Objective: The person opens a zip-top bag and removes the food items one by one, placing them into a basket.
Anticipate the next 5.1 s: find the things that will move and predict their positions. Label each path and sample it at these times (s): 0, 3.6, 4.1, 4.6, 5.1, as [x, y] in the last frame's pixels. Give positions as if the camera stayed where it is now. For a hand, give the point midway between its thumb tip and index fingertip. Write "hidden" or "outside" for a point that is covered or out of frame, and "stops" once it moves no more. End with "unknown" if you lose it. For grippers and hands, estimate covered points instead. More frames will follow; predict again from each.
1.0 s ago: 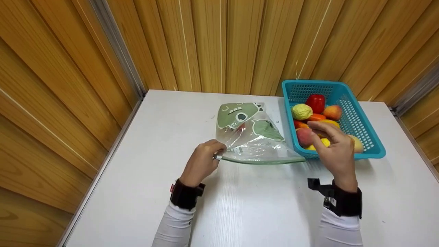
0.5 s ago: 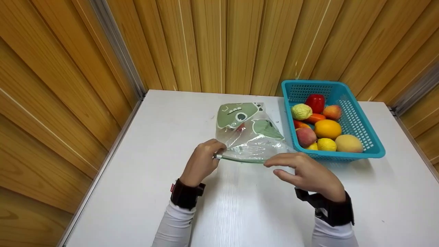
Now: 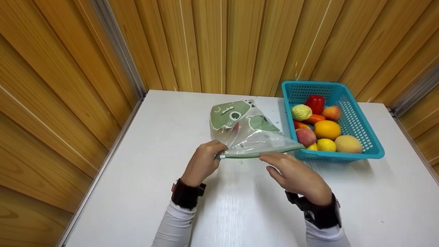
red and yellow mango: [236, 126] hidden hidden [248, 144] [256, 148]

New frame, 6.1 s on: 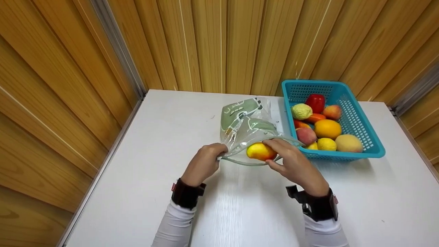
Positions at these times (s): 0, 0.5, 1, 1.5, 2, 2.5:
red and yellow mango: [261, 152] [270, 146] [311, 124] [320, 126] [316, 129] [316, 129]
right hand: [267, 154] [278, 149] [318, 129] [331, 129] [324, 129] [284, 157]

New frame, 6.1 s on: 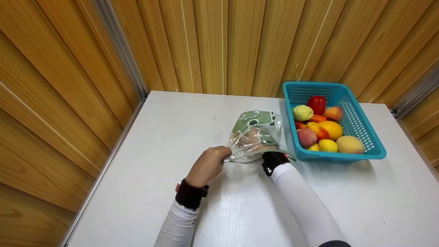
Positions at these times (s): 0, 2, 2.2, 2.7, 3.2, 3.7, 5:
yellow pear: hidden hidden hidden [252, 145] [259, 145] [266, 149] [313, 139]

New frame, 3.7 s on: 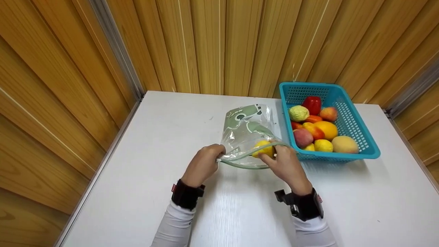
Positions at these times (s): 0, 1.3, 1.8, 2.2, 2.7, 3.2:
yellow pear: [263, 149] [309, 139] [331, 134] [333, 135] [335, 137] [339, 136]
right hand: [267, 155] [315, 139] [338, 133] [342, 134] [344, 136] [318, 132]

